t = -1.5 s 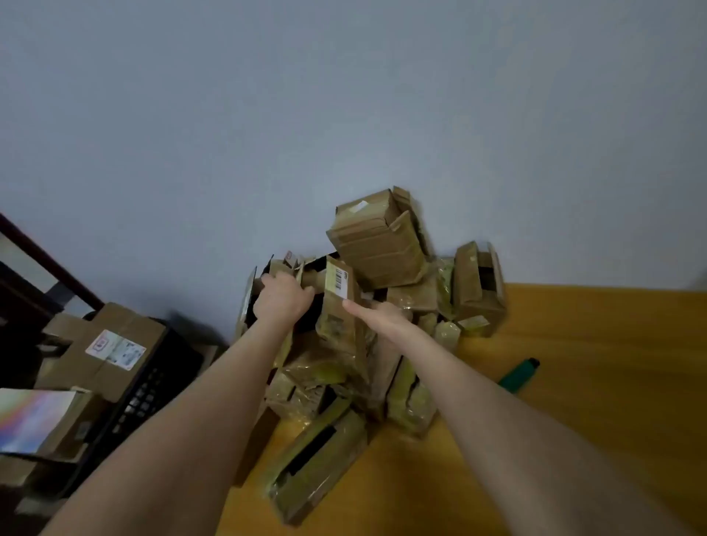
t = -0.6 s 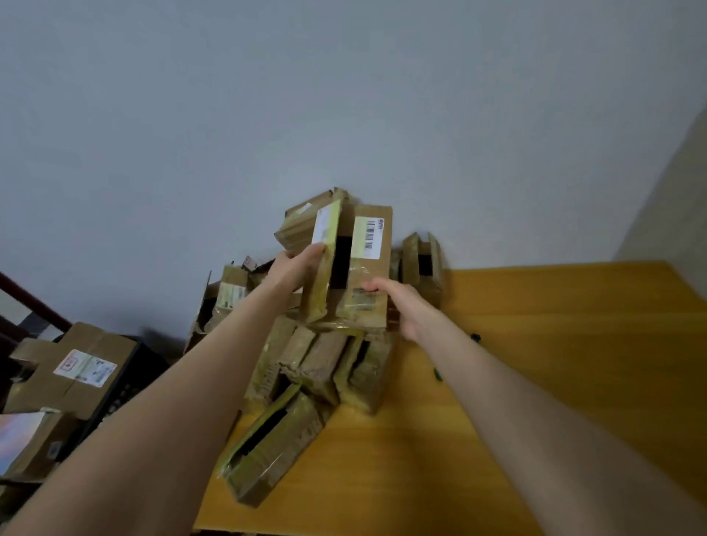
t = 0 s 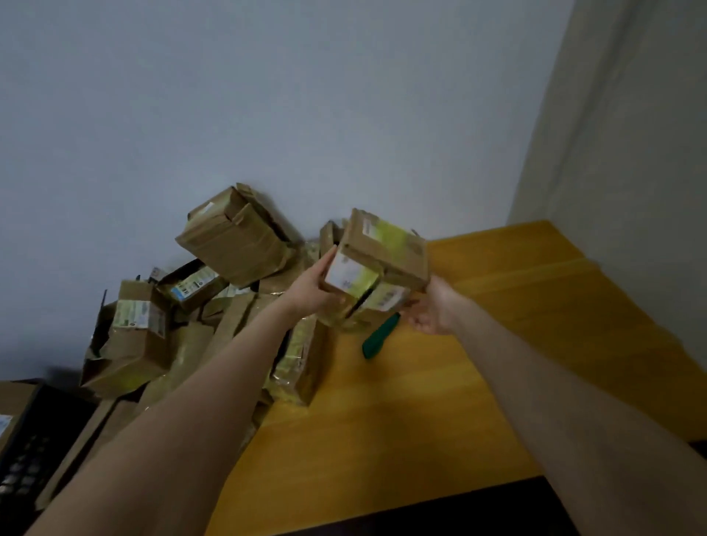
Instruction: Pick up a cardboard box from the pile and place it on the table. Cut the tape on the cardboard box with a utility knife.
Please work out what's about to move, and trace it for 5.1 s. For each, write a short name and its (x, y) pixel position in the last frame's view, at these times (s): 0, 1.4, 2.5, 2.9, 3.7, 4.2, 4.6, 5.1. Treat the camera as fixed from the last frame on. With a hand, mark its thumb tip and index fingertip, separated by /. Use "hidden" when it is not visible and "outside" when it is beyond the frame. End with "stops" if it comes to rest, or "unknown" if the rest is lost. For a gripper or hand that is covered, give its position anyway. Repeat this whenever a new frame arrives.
taped cardboard box with barcode label: (373, 271) (363, 293) (381, 351) (367, 375) (356, 384) (357, 384) (367, 383) (376, 371)
green utility knife: (381, 335) (383, 352) (423, 333) (416, 364) (397, 375) (400, 369) (410, 359) (424, 339)
left hand: (346, 300)/(339, 251) (355, 287)/(348, 259) (370, 345)/(348, 326) (364, 368)/(338, 348) (350, 383)/(323, 345) (351, 384)/(323, 347) (355, 361)/(337, 354) (365, 356)/(346, 342)
right hand: (416, 260)/(397, 289) (387, 350)/(390, 335) (415, 328)/(418, 338) (411, 361)/(412, 361) (391, 365)/(395, 374) (399, 356)/(400, 376) (404, 347)/(409, 364) (423, 331)/(427, 343)

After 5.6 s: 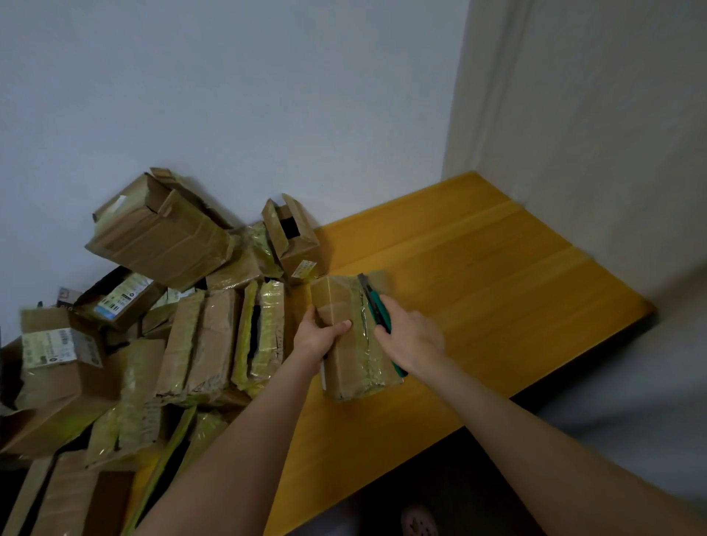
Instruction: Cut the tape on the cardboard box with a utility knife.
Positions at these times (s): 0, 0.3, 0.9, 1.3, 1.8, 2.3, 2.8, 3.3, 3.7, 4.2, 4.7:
taped cardboard box with barcode label: (356, 336) (356, 340) (354, 344) (364, 341) (344, 316) (359, 361) (346, 351) (352, 332) stops
green utility knife: (380, 318) (380, 319) (379, 344) (396, 367) (406, 371) (405, 316) (411, 329) (418, 327) (435, 360) (439, 366) (440, 379)
left hand: (351, 319)/(313, 305) (352, 322)/(318, 308) (350, 327)/(320, 315) (358, 321)/(323, 304) (339, 300)/(306, 281) (370, 326)/(364, 304) (372, 373)/(358, 300) (373, 372)/(370, 293) (365, 371)/(365, 295) stops
right hand: (377, 318)/(381, 290) (379, 318)/(385, 298) (373, 336)/(385, 331) (380, 356)/(398, 364) (389, 366)/(402, 369) (397, 309)/(398, 320) (407, 322)/(406, 331) (413, 322)/(413, 329) (427, 350)/(432, 328) (428, 359)/(425, 326) (429, 373)/(425, 339)

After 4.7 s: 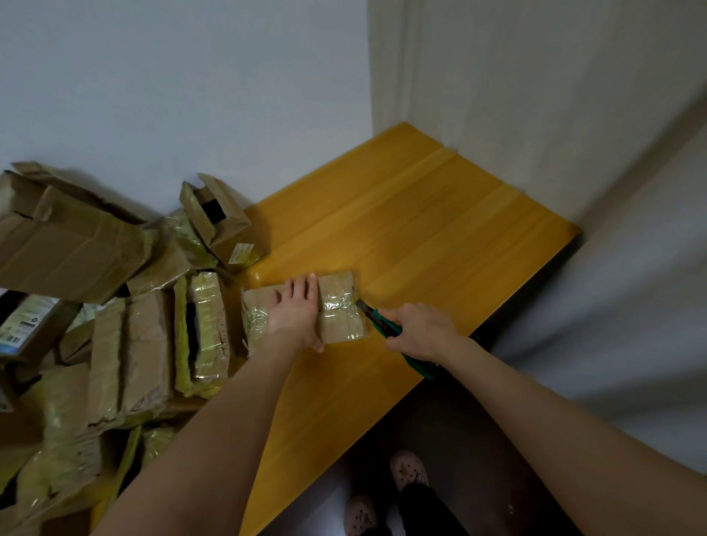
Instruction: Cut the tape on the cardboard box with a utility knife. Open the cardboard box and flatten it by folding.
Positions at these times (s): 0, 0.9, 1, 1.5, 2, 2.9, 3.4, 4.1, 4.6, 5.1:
taped cardboard box with barcode label: (304, 313) (305, 322) (307, 318) (291, 332) (317, 331) (307, 312) (306, 313) (305, 312) (301, 312) (318, 336)
green utility knife: (395, 337) (348, 282) (337, 281) (340, 307) (350, 283) (384, 309) (393, 325) (393, 338) (402, 323) (380, 321)
left hand: (321, 349)/(309, 271) (307, 351)/(319, 294) (293, 341)/(274, 292) (318, 321)/(255, 290) (343, 342)/(297, 280) (337, 347)/(314, 272) (332, 347)/(311, 272) (331, 345)/(311, 273) (333, 341)/(301, 274) (322, 332)/(283, 296)
right hand: (384, 334)/(376, 300) (340, 277)/(348, 293) (330, 276)/(337, 289) (338, 299)/(338, 310) (345, 275)/(347, 285) (377, 303)/(380, 305) (386, 319)/(383, 295) (386, 336)/(387, 313) (391, 318)/(387, 302) (377, 328)/(388, 298)

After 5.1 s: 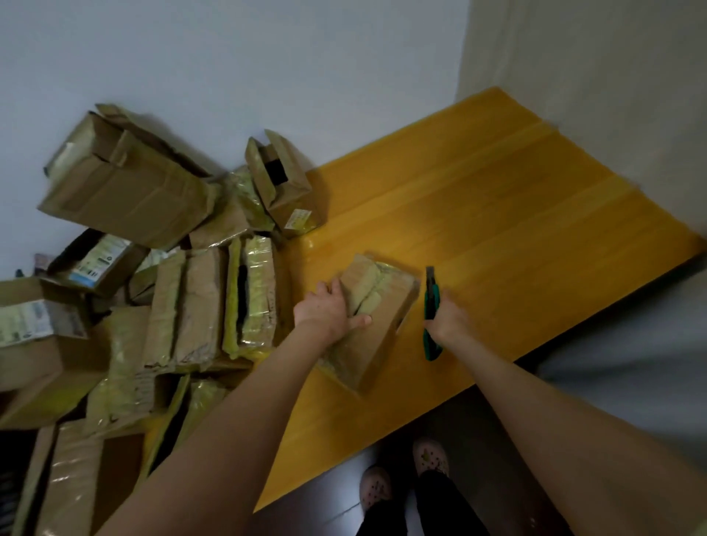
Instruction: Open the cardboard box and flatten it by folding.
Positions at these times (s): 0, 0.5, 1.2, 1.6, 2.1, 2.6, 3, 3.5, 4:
taped cardboard box with barcode label: (365, 320) (372, 326) (367, 327) (368, 329) (375, 333) (369, 333) (371, 332) (371, 332) (354, 327)
green utility knife: (432, 315) (456, 310) stops
left hand: (370, 318)/(333, 272) (368, 318)/(325, 278) (355, 314)/(342, 308) (354, 313)/(348, 279) (353, 292)/(352, 285) (355, 290)/(347, 289) (357, 280)/(355, 286) (353, 280)/(359, 287) (330, 263)/(326, 261)
right hand: (427, 321)/(445, 292) (372, 309)/(399, 328) (381, 323)/(396, 334) (373, 312)/(404, 316) (393, 294)/(417, 296) (387, 292)/(421, 280) (380, 289)/(404, 268) (388, 289)/(407, 273) (394, 289)/(416, 267)

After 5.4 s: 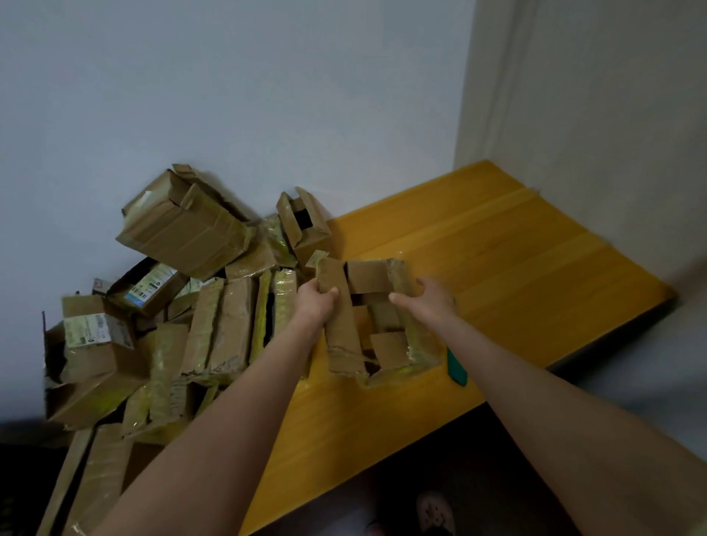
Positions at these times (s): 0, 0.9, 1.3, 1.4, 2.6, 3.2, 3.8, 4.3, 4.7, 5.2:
taped cardboard box with barcode label: (373, 318) (366, 314) (367, 313) (369, 315) (380, 309) (376, 310) (359, 321) (366, 317) stops
green utility knife: (456, 365) (440, 332) (423, 300) (418, 304) (413, 337) (399, 352) (373, 390) (378, 398) (381, 406) (376, 400)
left hand: (335, 286)/(330, 282) (330, 299)/(313, 259) (336, 309)/(332, 263) (354, 311)/(358, 281) (359, 339)/(357, 354) (395, 359)/(399, 373) (370, 378)/(370, 387) (378, 380)/(379, 387) (384, 390)/(388, 398) (379, 384)/(383, 392)
right hand: (390, 291)/(418, 277) (435, 340)/(448, 332) (420, 299)/(415, 306) (416, 301)/(414, 303) (413, 345)/(405, 324) (399, 370)/(399, 348) (366, 316)/(396, 305) (368, 321)/(392, 319) (371, 323)/(387, 328) (369, 322)/(389, 323)

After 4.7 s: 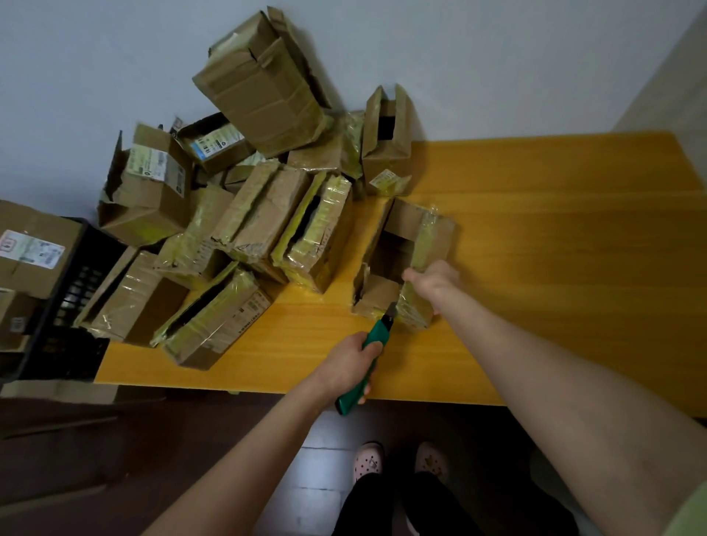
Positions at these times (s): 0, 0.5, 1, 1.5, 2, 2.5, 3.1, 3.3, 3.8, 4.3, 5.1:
taped cardboard box with barcode label: (403, 263) (403, 260) (427, 242) (452, 241) (447, 236) (442, 247) (410, 270) (408, 236) (404, 246) (407, 246) (429, 265)
green utility knife: (368, 357) (366, 349) (377, 351) (371, 296) (364, 330) stops
left hand: (381, 343)/(382, 352) (379, 335)/(379, 344) (384, 335)/(387, 343) (364, 317)/(355, 288) (418, 243)/(387, 214) (359, 210)/(375, 221) (353, 200)/(366, 204) (353, 227)/(302, 212) (349, 245)/(306, 206) (339, 224)/(322, 199) (352, 198)/(372, 223)
right hand: (405, 272)/(419, 284) (402, 270)/(426, 280) (424, 251)/(443, 266) (452, 250)/(479, 265) (451, 244)/(466, 258) (499, 273)/(544, 226) (479, 220)/(481, 222) (486, 227)/(475, 240) (480, 234)/(480, 234) (488, 246)/(481, 240) (482, 276)/(482, 253)

